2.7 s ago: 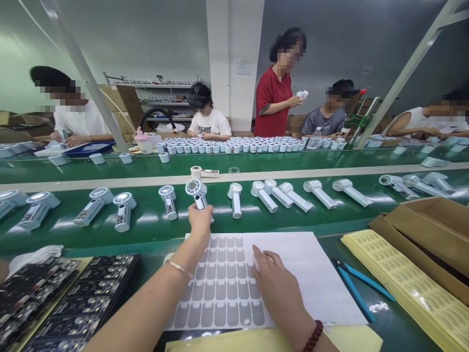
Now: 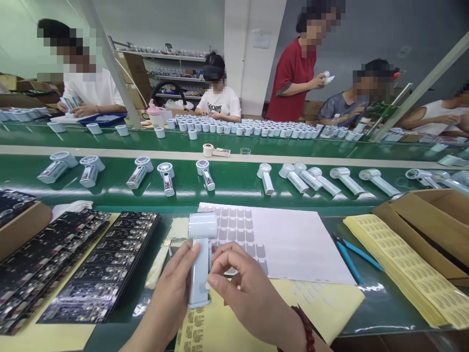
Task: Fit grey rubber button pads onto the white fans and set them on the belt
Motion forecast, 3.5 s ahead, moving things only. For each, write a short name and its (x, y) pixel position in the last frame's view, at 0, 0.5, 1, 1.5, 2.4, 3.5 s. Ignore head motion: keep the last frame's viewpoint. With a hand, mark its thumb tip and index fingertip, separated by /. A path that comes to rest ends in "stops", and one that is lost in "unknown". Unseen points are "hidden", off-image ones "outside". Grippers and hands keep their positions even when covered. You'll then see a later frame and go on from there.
white handheld fan: (202, 252) (216, 232) (205, 171) (246, 177) stops
white handheld fan: (205, 174) (205, 174) (205, 174) (230, 158) (203, 264) (192, 282)
grey rubber pad: hidden hidden hidden hidden (230, 301) (194, 307)
left hand: (206, 247)/(203, 240) (210, 228)/(214, 224) (203, 170)/(197, 170) (228, 170)/(222, 164) (203, 251)/(209, 245) (201, 260)/(201, 256)
right hand: (212, 279)/(215, 285) (224, 256)/(219, 262) (267, 243)/(258, 224) (266, 249)/(258, 234) (242, 286)/(241, 255) (201, 300)/(217, 246)

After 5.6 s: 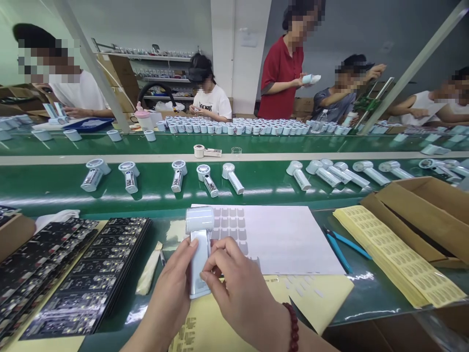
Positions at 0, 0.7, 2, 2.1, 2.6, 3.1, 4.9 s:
white handheld fan: (199, 248) (203, 212) (211, 178) stops
white handheld fan: (207, 180) (207, 180) (213, 218) (201, 239) (178, 283) (173, 283) hidden
grey rubber pad: hidden hidden (253, 266) (247, 266) (183, 321) (179, 315) hidden
left hand: (201, 240)/(200, 231) (205, 209)/(209, 208) (213, 213)/(223, 217) (202, 233)/(214, 231) (189, 254)/(191, 260) (186, 259)/(186, 262) unknown
right hand: (209, 274)/(206, 281) (243, 239)/(246, 214) (262, 260)/(259, 247) (255, 264)/(257, 249) (191, 317)/(202, 274) (186, 312)/(198, 274) (214, 266)/(211, 272)

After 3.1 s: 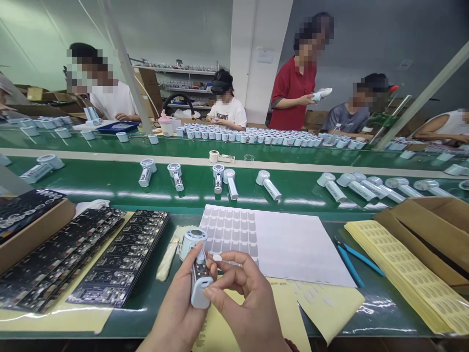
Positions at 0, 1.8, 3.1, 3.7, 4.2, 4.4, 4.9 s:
white handheld fan: (197, 266) hidden (224, 178) stops
white handheld fan: (176, 176) (176, 176) hidden (211, 244) (195, 259) (195, 261) (197, 268)
grey rubber pad: hidden hidden hidden hidden (207, 296) (201, 318) (202, 298)
right hand: (207, 293)/(217, 263) (229, 259)/(227, 264) (258, 219)/(252, 206) (251, 215)/(251, 204) (211, 292)/(227, 257) (205, 305)/(219, 265) (208, 294)/(221, 259)

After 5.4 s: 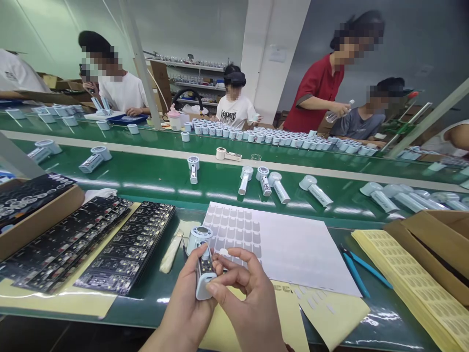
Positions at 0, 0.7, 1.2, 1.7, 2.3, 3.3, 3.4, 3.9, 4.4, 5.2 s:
white handheld fan: (202, 261) (195, 267) (203, 259) (234, 234) (234, 176) (256, 181) stops
white handheld fan: (193, 169) (193, 169) (193, 169) (193, 169) (193, 169) (226, 193) (226, 218) (208, 265) (206, 266) (191, 263)
grey rubber pad: hidden hidden hidden hidden hidden (251, 233) (251, 248) (208, 304) (206, 294) hidden
left hand: (208, 249)/(210, 250) (207, 270)/(209, 267) (220, 262)/(217, 256) (221, 221)/(230, 221) (238, 176)/(237, 177) (235, 209)/(232, 206) (224, 222)/(231, 226) (216, 252)/(213, 250) (215, 251)/(207, 253) (203, 270)/(205, 258)
right hand: (212, 286)/(225, 256) (210, 316)/(209, 320) (224, 295)/(225, 302) (231, 261)/(229, 267) (263, 233)/(257, 216) (262, 232)/(260, 217) (258, 245)/(261, 224) (216, 303)/(221, 264) (215, 296)/(220, 260) (209, 322)/(207, 323)

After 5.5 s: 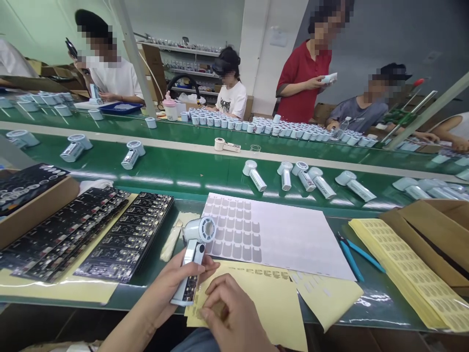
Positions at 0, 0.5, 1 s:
white handheld fan: (193, 259) (206, 247) (218, 236)
right hand: (208, 312)/(205, 313) (221, 276)/(220, 279) (226, 259)/(222, 265)

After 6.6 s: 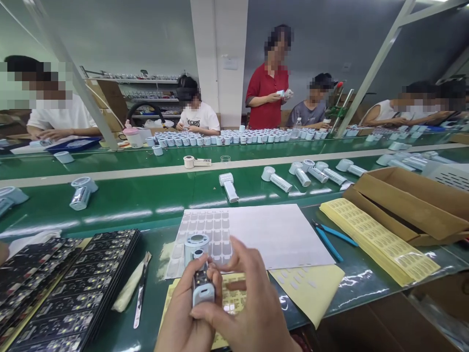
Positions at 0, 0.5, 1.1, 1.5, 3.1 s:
white handheld fan: (199, 271) (212, 280) (213, 277) (213, 277) hidden
left hand: (205, 261)/(207, 260) (233, 283)/(223, 269) (239, 280)/(225, 266) (236, 274)/(227, 263) unknown
right hand: (204, 304)/(228, 240) (264, 269)/(265, 277) (261, 271)/(263, 277) (263, 278)/(267, 284) (244, 251)/(234, 241)

